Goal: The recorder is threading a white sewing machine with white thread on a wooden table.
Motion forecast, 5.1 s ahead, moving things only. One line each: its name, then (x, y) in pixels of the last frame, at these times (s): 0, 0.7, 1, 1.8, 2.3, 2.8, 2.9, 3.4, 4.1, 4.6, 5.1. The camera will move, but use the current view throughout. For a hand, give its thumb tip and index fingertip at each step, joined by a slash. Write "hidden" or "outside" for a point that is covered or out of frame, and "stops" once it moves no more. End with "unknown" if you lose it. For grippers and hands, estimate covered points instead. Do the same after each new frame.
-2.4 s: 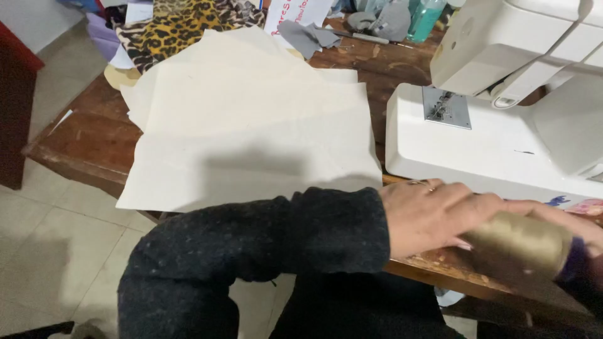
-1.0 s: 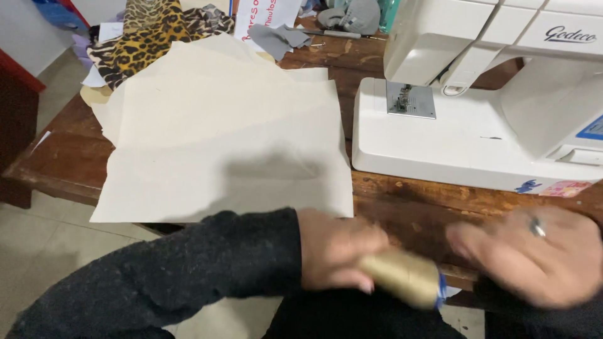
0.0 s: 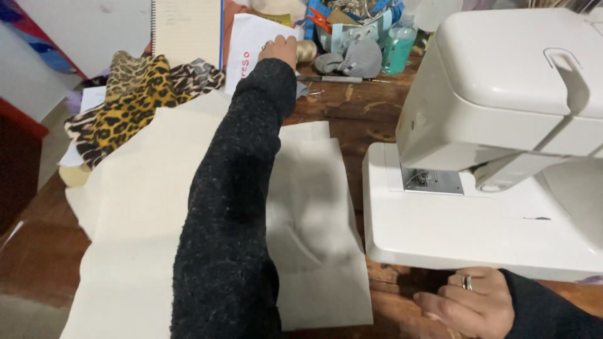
white thread cone with yellow core: hidden hidden hidden hidden hidden hidden (346, 11) outside outside outside outside
right hand: (418, 302)/(421, 295) (410, 289)/(416, 289) (411, 290)/(417, 293) (415, 310)/(422, 305) (417, 309)/(426, 305) (418, 300)/(413, 291) (425, 302)/(418, 293) (574, 338)/outside outside outside outside

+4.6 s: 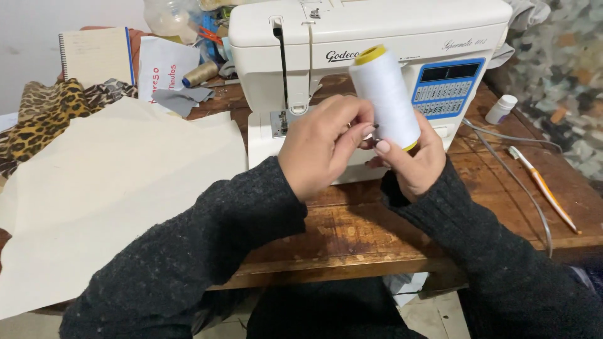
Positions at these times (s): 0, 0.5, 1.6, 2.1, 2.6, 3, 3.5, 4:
white thread cone with yellow core: (385, 97) (405, 107) hidden hidden hidden hidden hidden outside
left hand: (367, 129)/(365, 120) (338, 60)/(342, 67) unknown
right hand: (378, 143)/(385, 107) (439, 132)/(388, 119) unknown

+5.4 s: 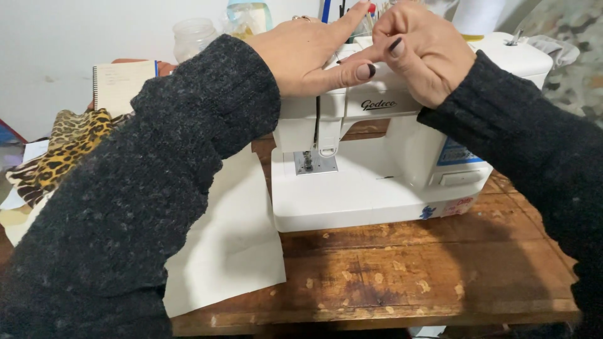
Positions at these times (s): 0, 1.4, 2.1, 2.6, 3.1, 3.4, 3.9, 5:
left hand: (367, 77)/outside (312, 83)/(325, 67) (317, 99)/(334, 73) (316, 94)/(332, 74) (316, 78)/(327, 76) (317, 126)/(312, 129) (313, 139)/(302, 131) (335, 164)/(338, 192)
right hand: (390, 59)/(362, 58) (500, 25)/(408, 59) (467, 52)/(389, 65) (385, 81)/(385, 57) (341, 70)/(349, 64) (345, 154)/(351, 145) (335, 100)/(340, 79) (352, 304)/(351, 289)

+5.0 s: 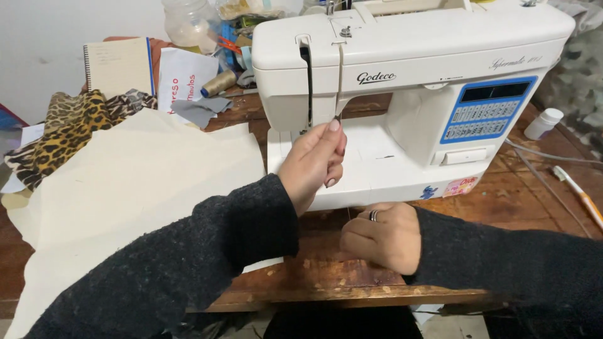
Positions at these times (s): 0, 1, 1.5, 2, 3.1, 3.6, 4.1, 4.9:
left hand: (337, 122)/(340, 151) (277, 114)/(276, 110) (291, 4)/(293, 13) (248, 140)/(252, 139) (282, 163)/(286, 155) (289, 175)/(299, 161) (283, 165)/(284, 166) (281, 177)/(282, 175)

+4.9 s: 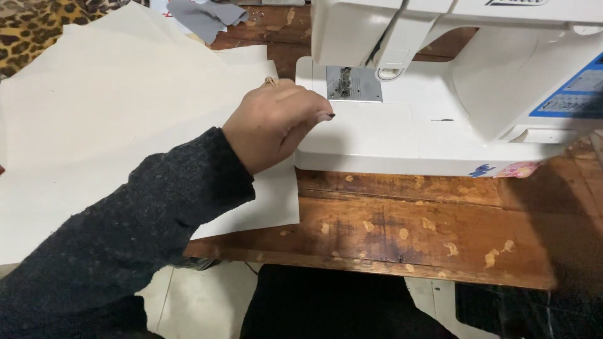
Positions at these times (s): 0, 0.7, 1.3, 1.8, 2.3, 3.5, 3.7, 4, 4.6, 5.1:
left hand: (321, 116)/(323, 113) (296, 116)/(299, 111) (309, 115)/(313, 113) (331, 99)/(331, 107) (338, 92)/(329, 104) (342, 95)/(334, 102) (318, 88)/(314, 94) (312, 84)/(307, 85) (338, 96)/(329, 102) (339, 95)/(327, 100)
right hand: (458, 155)/(440, 137) (360, 112)/(368, 101) (421, 78)/(436, 72) (408, 52)/(400, 56) (389, 46)/(387, 47) (362, 84)/(356, 74) (368, 75)/(365, 60) (370, 72)/(366, 58) (368, 77)/(365, 63) (368, 77)/(363, 65)

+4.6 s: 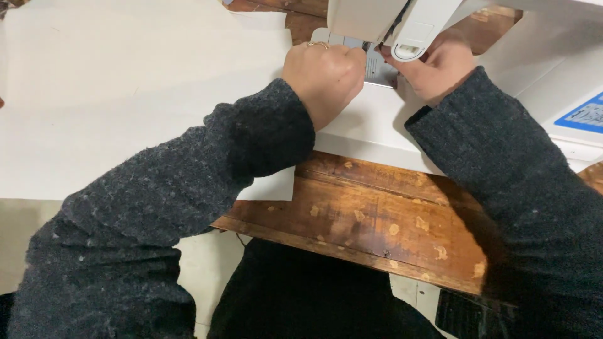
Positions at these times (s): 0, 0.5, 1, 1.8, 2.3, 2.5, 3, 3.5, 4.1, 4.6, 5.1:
right hand: (389, 56)/(388, 40) (389, 56)/(386, 42) (388, 57)/(387, 42) (388, 57)/(386, 43) (388, 58)/(386, 44) (387, 58)/(386, 45) (388, 58)/(387, 44) (388, 56)/(386, 45) (384, 58)/(382, 45) (381, 66)/(375, 60) (379, 60)/(377, 56)

